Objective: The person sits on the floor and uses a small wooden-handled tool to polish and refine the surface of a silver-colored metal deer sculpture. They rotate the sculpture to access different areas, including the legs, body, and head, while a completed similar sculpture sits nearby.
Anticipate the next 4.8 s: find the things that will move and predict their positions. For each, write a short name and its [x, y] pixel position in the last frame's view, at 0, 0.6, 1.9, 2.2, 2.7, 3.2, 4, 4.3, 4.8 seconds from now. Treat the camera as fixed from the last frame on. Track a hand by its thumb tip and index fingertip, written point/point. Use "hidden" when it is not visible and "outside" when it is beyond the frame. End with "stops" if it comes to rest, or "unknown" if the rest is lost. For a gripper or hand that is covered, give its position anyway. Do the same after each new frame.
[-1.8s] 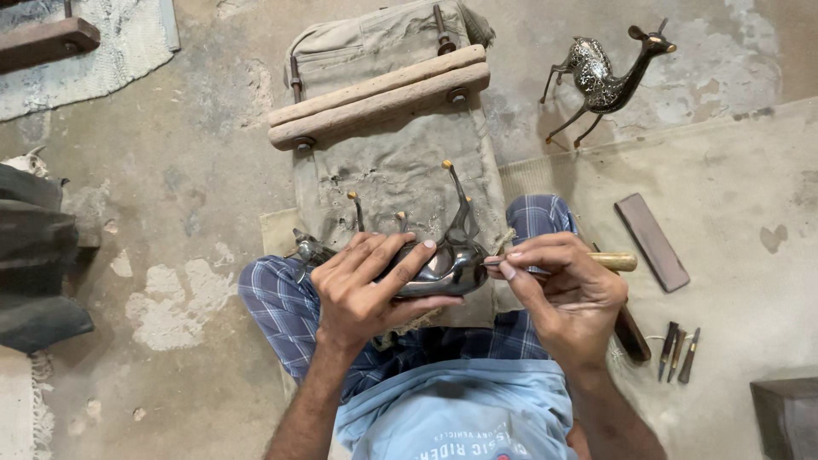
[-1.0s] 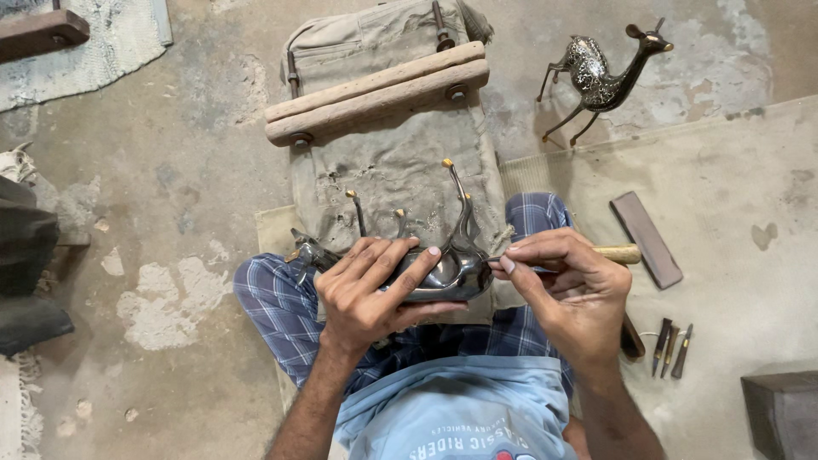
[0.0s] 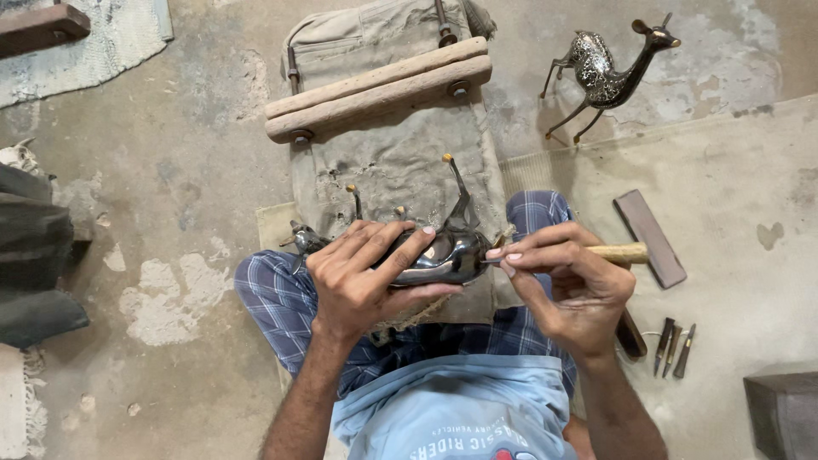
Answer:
smooth dark silver metal deer sculpture: [419, 258] [418, 254] [400, 224] [398, 224] [398, 223] [397, 223] [399, 231] [400, 231] [398, 220]
wooden-handled polishing tool: [571, 257] [573, 254] [565, 206] [561, 200] [562, 200] [563, 206] [562, 201] [562, 202] [567, 205]
left hand: [455, 285]/[427, 232] [453, 277]/[423, 227] [439, 250]/[412, 204] [437, 250]/[411, 204] [437, 248]/[409, 203] [436, 247]/[409, 201] [439, 256]/[414, 208] [439, 257]/[414, 207] [434, 247]/[409, 196]
right hand: [511, 265]/[514, 260] [508, 261]/[515, 255] [504, 208]/[509, 198] [502, 207]/[505, 192] [502, 207]/[504, 197] [499, 218]/[505, 210] [497, 213]/[501, 200] [497, 214]/[504, 200] [503, 222]/[510, 219]

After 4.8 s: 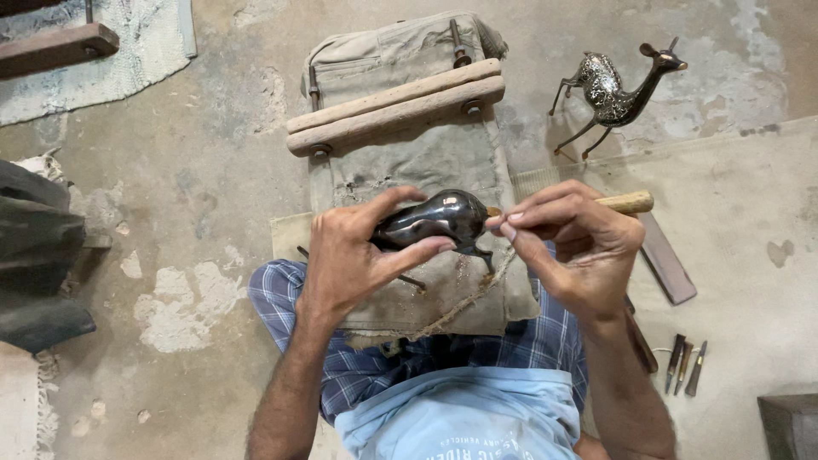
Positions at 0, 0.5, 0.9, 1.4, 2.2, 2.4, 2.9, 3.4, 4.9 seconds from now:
smooth dark silver metal deer sculpture: [409, 224] [407, 214] [406, 213] [405, 212] [404, 204] [403, 201] [401, 198] [396, 190] [393, 178]
wooden-handled polishing tool: [573, 211] [563, 197] [559, 189] [559, 189] [555, 196] [551, 206] [544, 206] [527, 218] [519, 200]
left hand: [443, 249]/[420, 200] [423, 243]/[404, 183] [424, 244]/[404, 182] [424, 242]/[405, 180] [424, 235]/[402, 173] [423, 232]/[402, 171] [419, 229]/[398, 167] [417, 223]/[396, 159] [415, 209]/[393, 152]
right hand: [510, 227]/[517, 223] [507, 195]/[513, 189] [501, 187]/[508, 179] [503, 191]/[511, 182] [501, 189]/[509, 184] [497, 195]/[505, 191] [494, 195]/[504, 191] [477, 202]/[484, 198] [470, 190]/[475, 188]

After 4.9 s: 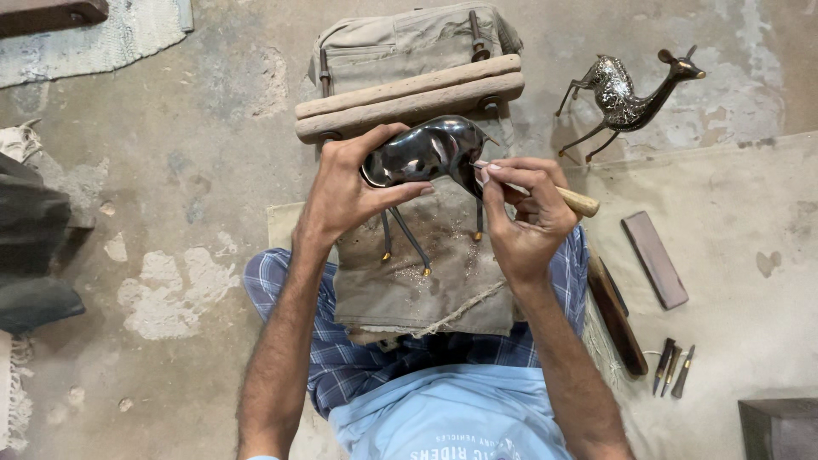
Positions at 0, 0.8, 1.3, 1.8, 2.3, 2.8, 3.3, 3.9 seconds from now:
smooth dark silver metal deer sculpture: [406, 158] [404, 155] [403, 155] [402, 154] [402, 152] [401, 152] [401, 154] [416, 176]
wooden-handled polishing tool: [537, 187] [540, 174] [540, 168] [534, 171] [532, 172] [533, 170] [538, 163] [570, 159]
left hand: [428, 192]/[407, 132] [425, 190]/[405, 128] [426, 189]/[406, 130] [425, 189]/[406, 129] [424, 188]/[405, 127] [425, 188]/[404, 127] [423, 189]/[402, 130] [435, 212]/[414, 145]
right hand: [487, 174]/[493, 172] [489, 184]/[489, 179] [494, 155]/[501, 152] [487, 156]/[496, 152] [485, 156]/[490, 155] [484, 157]/[488, 156] [489, 154]/[491, 154] [515, 154]/[524, 146]

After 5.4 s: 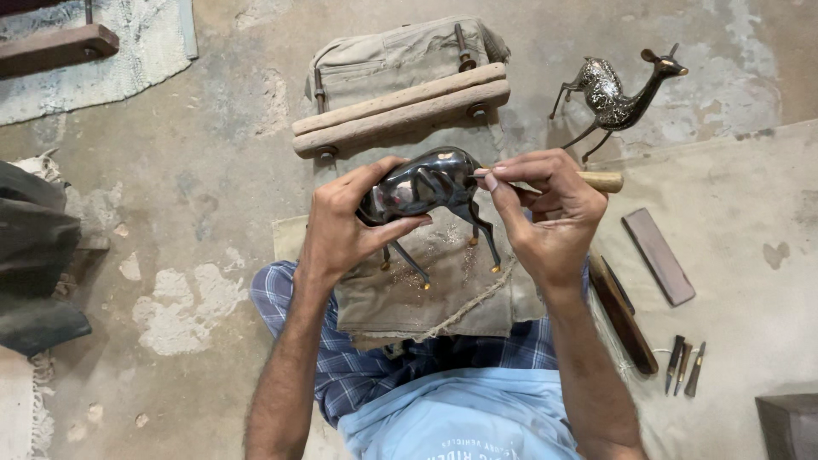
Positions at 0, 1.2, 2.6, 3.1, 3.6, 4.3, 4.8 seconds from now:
smooth dark silver metal deer sculpture: [405, 192] [402, 186] [400, 174] [399, 171] [400, 171] [402, 180] [390, 186]
wooden-handled polishing tool: [548, 179] [540, 192] [525, 183] [521, 187] [523, 187] [557, 195] [637, 236]
left hand: [427, 223]/[404, 161] [423, 218]/[397, 155] [421, 206]/[398, 146] [420, 205]/[397, 144] [419, 205]/[397, 146] [424, 218]/[400, 155] [384, 149]/[395, 125]
right hand: [493, 176]/[501, 171] [489, 183]/[495, 178] [486, 176]/[491, 172] [476, 180]/[481, 177] [475, 183]/[480, 181] [511, 192]/[516, 193] [589, 230]/[599, 232]

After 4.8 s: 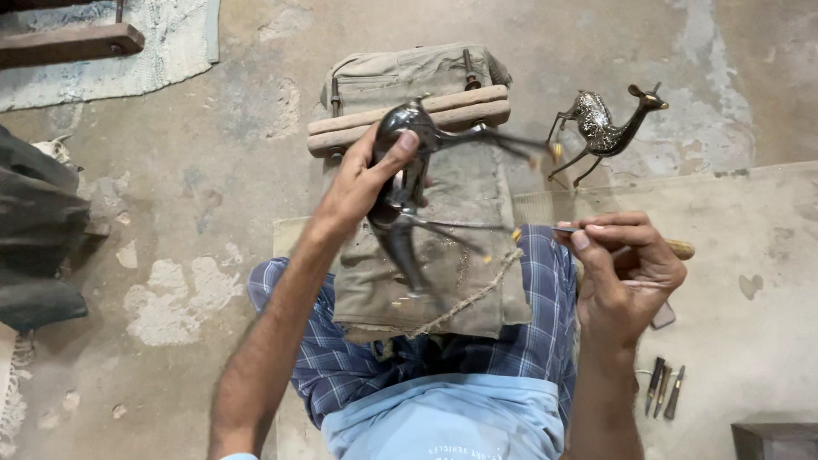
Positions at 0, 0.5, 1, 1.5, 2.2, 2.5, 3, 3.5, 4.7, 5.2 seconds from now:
smooth dark silver metal deer sculpture: [400, 183] [443, 247] [445, 246] [446, 247] [447, 247] [447, 248] [446, 247] [449, 248] [456, 238] [453, 236]
wooden-handled polishing tool: [624, 239] [525, 206] [474, 182] [470, 178] [469, 190] [474, 197] [479, 205] [478, 201] [509, 197] [506, 194]
left hand: [401, 146]/[407, 129] [430, 242]/[399, 215] [434, 240]/[419, 224] [435, 239]/[422, 223] [437, 239]/[423, 221] [436, 239]/[423, 223] [435, 239]/[423, 221] [434, 242]/[424, 226] [436, 181]/[444, 198] [433, 180]/[443, 199]
right hand: [581, 232]/[591, 234] [485, 210]/[484, 202] [438, 190]/[439, 180] [434, 181]/[432, 176] [431, 195]/[430, 190] [436, 205]/[434, 197] [444, 216]/[439, 210] [446, 223]/[441, 215] [473, 206]/[470, 197] [467, 201]/[467, 193]

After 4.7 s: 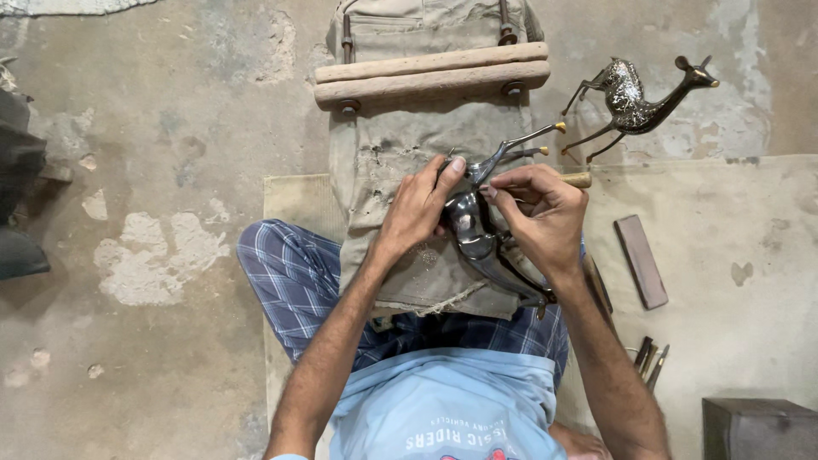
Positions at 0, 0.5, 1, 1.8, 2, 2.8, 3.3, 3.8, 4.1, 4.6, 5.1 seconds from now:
wooden-handled polishing tool: [538, 184] [535, 181] [533, 178] [533, 177] [535, 175] [539, 194] [539, 202] [535, 206] [527, 197] [538, 196] [527, 191]
left hand: [457, 159]/[455, 174] [454, 158]/[454, 175] [456, 159]/[452, 180] [458, 160]/[453, 180] [458, 160]/[452, 184] [457, 162]/[447, 190] [457, 163]/[446, 191] [459, 163]/[448, 187] [457, 163]/[447, 188] [445, 162]/[443, 186] [443, 160]/[441, 185]
right hand: [495, 190]/[493, 180] [489, 183]/[491, 175] [486, 188]/[487, 180] [492, 190]/[490, 184] [492, 188]/[491, 180] [499, 205]/[494, 200] [501, 219]/[493, 210] [499, 231]/[489, 222] [504, 230]/[498, 229] [496, 192]/[498, 179] [484, 181]/[490, 169]

